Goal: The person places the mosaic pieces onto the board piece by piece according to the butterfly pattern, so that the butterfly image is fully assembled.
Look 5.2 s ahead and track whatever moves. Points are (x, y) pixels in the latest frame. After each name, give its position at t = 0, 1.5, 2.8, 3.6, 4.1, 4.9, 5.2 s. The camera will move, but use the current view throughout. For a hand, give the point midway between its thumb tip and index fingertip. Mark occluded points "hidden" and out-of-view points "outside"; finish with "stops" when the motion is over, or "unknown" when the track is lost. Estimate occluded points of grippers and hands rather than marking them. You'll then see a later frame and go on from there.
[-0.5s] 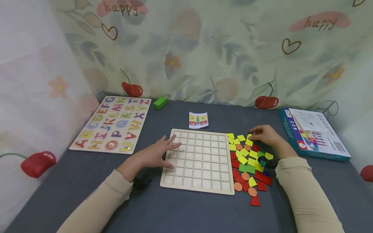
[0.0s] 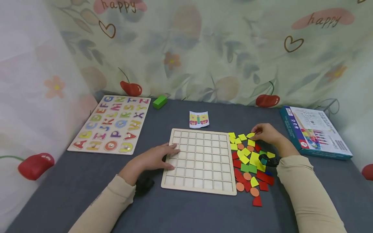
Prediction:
yellow trapezoid tile: (251, 135) (177, 134) (176, 140) stops
yellow square tile: (242, 137) (242, 137) (242, 137) (242, 137) (241, 136) (219, 130) (204, 132)
right hand: (248, 135) (178, 131) (202, 136) (237, 129) (239, 135) (219, 129) (205, 130)

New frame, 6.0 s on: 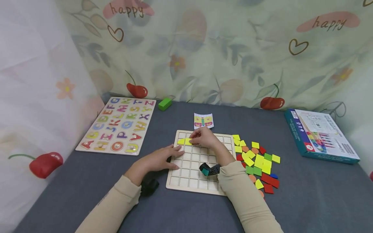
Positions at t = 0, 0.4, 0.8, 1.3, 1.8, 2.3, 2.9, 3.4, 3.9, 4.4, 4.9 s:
yellow trapezoid tile: (242, 144) (242, 144) (242, 144) (242, 144) (242, 144) (238, 140) (212, 137) (196, 142) stops
right hand: (189, 140) (190, 139) (209, 133) (238, 136) (240, 142) (238, 138) (212, 135) (197, 139) (197, 140) (217, 138) (238, 143)

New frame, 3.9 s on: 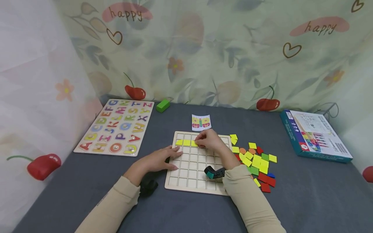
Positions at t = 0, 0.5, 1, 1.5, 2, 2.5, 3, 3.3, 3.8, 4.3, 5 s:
orange round tile: (242, 151) (242, 151) (242, 150) (242, 150) (242, 149) (226, 141) (205, 143) (202, 144) stops
right hand: (195, 141) (215, 138) (236, 143) (240, 149) (240, 146) (226, 139) (205, 139) (202, 141) (205, 140) (223, 133) (232, 134)

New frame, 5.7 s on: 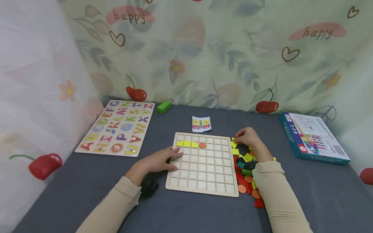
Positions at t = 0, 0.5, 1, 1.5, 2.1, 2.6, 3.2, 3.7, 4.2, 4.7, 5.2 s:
yellow trapezoid tile: (235, 139) (236, 140) (224, 142) (210, 147) stops
yellow square tile: (235, 151) (235, 151) (235, 151) (235, 151) (235, 151) (235, 151) (236, 153) (236, 150) (220, 146) stops
right hand: (232, 139) (233, 139) (221, 137) (210, 143) (213, 142) (228, 144) (235, 152) (234, 147) (219, 142) (216, 144) (230, 139)

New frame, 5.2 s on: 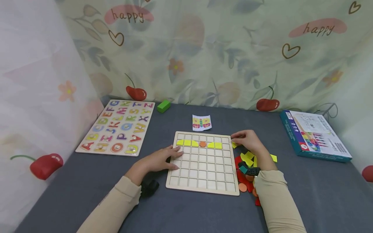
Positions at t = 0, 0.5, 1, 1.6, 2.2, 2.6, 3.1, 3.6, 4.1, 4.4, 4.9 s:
yellow trapezoid tile: (234, 146) (234, 144) (236, 144) (227, 144) stops
yellow square tile: hidden hidden hidden hidden hidden hidden hidden (257, 159) (258, 159) (258, 160) (249, 154)
right hand: (230, 137) (231, 142) (234, 142) (226, 142) (225, 145) (225, 145) (235, 146) (251, 155) (255, 158) (256, 158) (247, 151)

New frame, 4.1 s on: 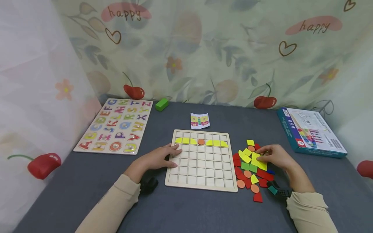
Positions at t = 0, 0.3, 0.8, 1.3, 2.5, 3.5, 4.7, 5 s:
yellow square tile: (255, 156) (256, 157) (247, 152) (229, 149) (225, 150) stops
orange round tile: (241, 184) (241, 184) (241, 184) (241, 184) (241, 184) (241, 185) (236, 173) (224, 164)
right hand: (253, 155) (253, 155) (245, 149) (228, 146) (237, 162) (238, 182) (232, 171) (221, 161)

